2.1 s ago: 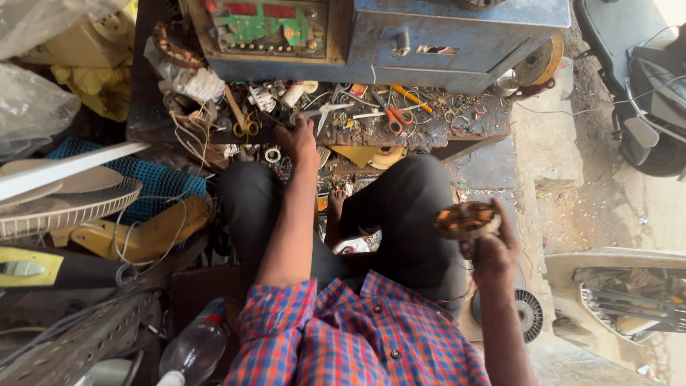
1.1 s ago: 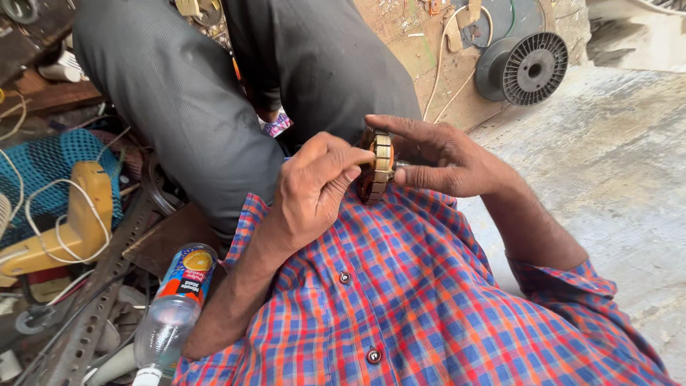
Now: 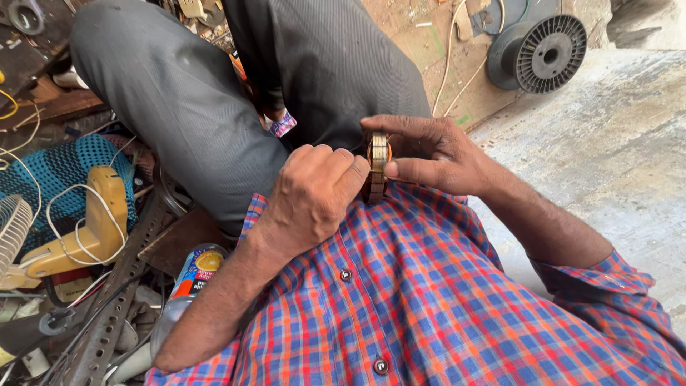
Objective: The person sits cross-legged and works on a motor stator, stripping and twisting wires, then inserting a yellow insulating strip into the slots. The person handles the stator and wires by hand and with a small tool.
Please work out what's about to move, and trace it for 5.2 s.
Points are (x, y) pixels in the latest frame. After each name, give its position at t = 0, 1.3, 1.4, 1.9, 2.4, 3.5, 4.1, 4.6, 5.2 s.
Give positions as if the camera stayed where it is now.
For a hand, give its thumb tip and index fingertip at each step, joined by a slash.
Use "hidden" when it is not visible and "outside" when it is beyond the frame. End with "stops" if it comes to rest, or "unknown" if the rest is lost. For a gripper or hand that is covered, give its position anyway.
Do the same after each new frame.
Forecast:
flat yellow strip tool: hidden (383, 175) (385, 176) (381, 175) hidden (357, 156) (349, 158) (351, 156) (341, 154)
left hand: (359, 172)/(359, 165) (351, 181)/(355, 180) (352, 179)/(355, 179) (353, 177)/(356, 172) (356, 176)/(356, 171) (360, 175)/(356, 166) (358, 173)/(355, 170) (358, 172)/(356, 169) (337, 168)/(339, 160)
right hand: (388, 172)/(365, 124) (403, 191)/(371, 125) (402, 188)/(369, 124) (402, 176)/(371, 124) (392, 176)/(368, 125) (383, 181)/(363, 128) (383, 176)/(365, 121) (384, 169)/(361, 117) (385, 170)/(358, 117)

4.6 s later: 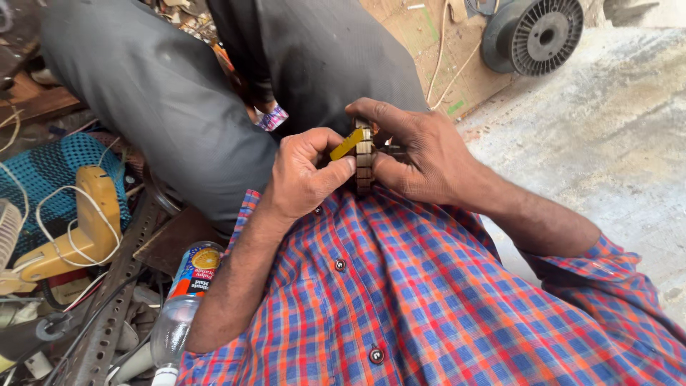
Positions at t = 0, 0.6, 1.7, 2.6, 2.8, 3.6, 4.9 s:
motor stator with copper coils and shaft: (363, 157) (364, 158) (368, 137) (370, 133) (358, 135) (398, 158) (387, 169)
flat yellow strip tool: (346, 145) (336, 143) (350, 143) (352, 154) (341, 144) (274, 123) hidden
left hand: (354, 161)/(352, 158) (332, 157)/(334, 149) (359, 164)/(355, 150) (357, 167)/(355, 160) (351, 153)/(349, 146) (294, 142)/(300, 134) (344, 161)/(348, 145)
right hand: (380, 157)/(355, 104) (381, 158)/(353, 103) (385, 179)/(367, 81) (396, 179)/(383, 69) (379, 162)/(358, 81) (474, 133)/(390, 102) (417, 205)/(371, 120)

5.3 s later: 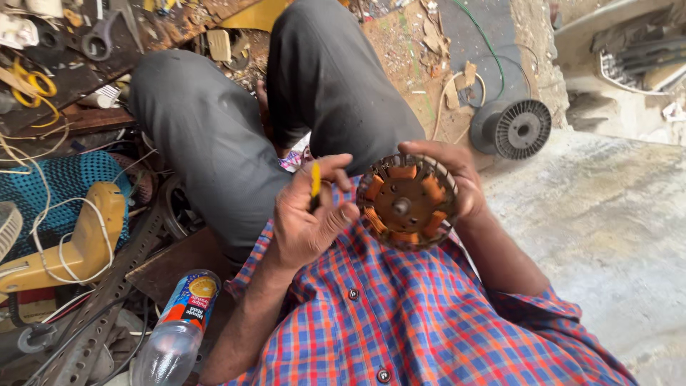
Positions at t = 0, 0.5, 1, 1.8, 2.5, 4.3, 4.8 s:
motor stator with copper coils and shaft: (406, 202) (416, 212) (404, 173) (267, 181) (189, 175) outside outside
flat yellow strip tool: (315, 182) (363, 208) (367, 207) (283, 132) (236, 106) (196, 89) (203, 92)
left hand: (351, 203)/(346, 164) (382, 208)/(383, 177) (385, 217)/(373, 185) (225, 169)/(275, 130) (162, 155)/(218, 121) (204, 90)/(220, 87) (211, 91)/(224, 86)
right hand: (467, 206)/(405, 150) (487, 187)/(409, 158) (461, 132)/(387, 127) (315, 156)/(298, 124) (184, 177)/(178, 147) unknown

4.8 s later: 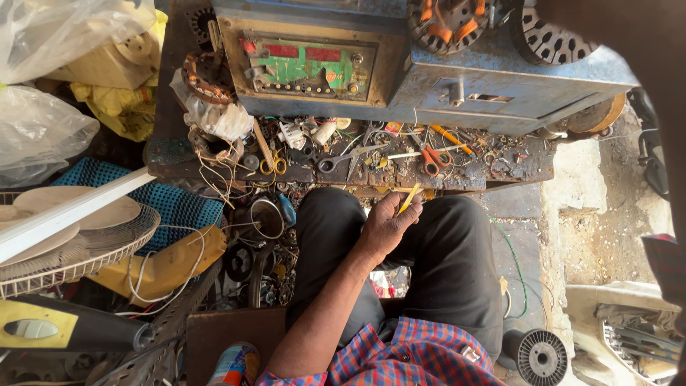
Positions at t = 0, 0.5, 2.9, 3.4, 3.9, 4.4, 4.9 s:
motor stator with copper coils and shaft: (448, 18) (448, 18) (461, 28) (460, 26) (458, 24) (450, 19) (452, 15)
flat yellow strip tool: (408, 199) (402, 186) (414, 196) stops
left hand: (419, 204)/(421, 203) (404, 201)/(414, 192) (422, 199)/(425, 204) stops

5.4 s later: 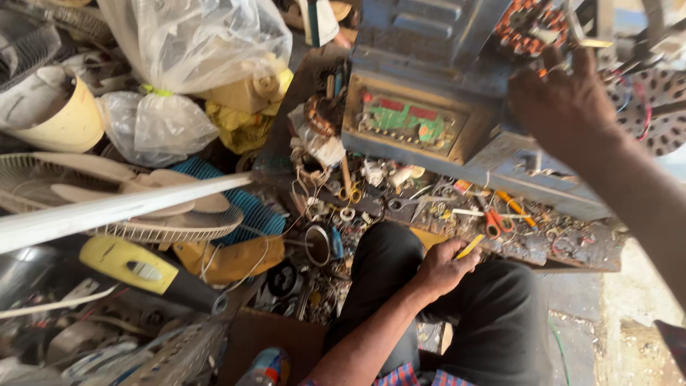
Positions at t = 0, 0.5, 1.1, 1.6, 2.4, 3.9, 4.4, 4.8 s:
motor stator with copper coils and shaft: (539, 80) (546, 66) (558, 81) stops
flat yellow strip tool: (469, 247) (466, 245) (480, 262) (489, 167) (480, 64) stops
left hand: (477, 252)/(477, 257) (475, 249)/(473, 257) (474, 266)/(471, 265) (443, 190)/(441, 190) (484, 214)/(487, 210) (516, 266)/(504, 244) (488, 274)/(483, 240) (490, 270)/(489, 236)
right hand: (530, 105)/(514, 76) (529, 102)/(513, 82) (492, 262)/(496, 253) (488, 271)/(489, 261) (481, 275)/(482, 264) (508, 273)/(491, 262) (498, 275)/(490, 275) (506, 277)/(490, 259)

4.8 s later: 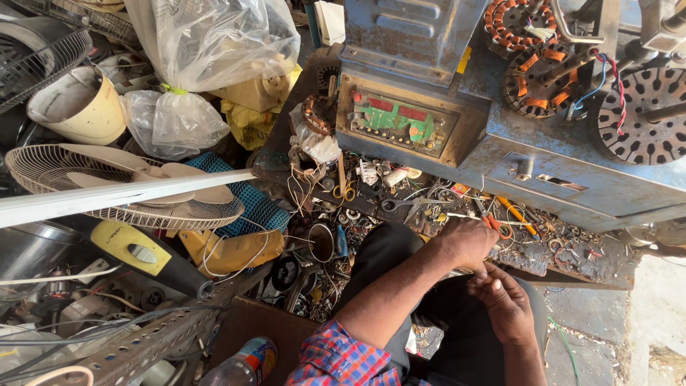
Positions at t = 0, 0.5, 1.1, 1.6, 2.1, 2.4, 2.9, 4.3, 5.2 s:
left hand: (483, 277)/(484, 242) (481, 279)/(479, 242) (485, 297)/(490, 258) (483, 260)/(485, 224) (501, 233)/(509, 146) (453, 168)/(451, 158) (420, 172)/(486, 165) (396, 145)/(456, 132) (460, 114)/(517, 134)
right hand: (498, 284)/(483, 266) (496, 285)/(489, 292) (540, 297)/(515, 255) (542, 296)/(519, 253) (553, 295)/(523, 252) (536, 275)/(516, 241) (469, 182)/(476, 165) (444, 261)/(461, 234) (430, 248)/(437, 233)

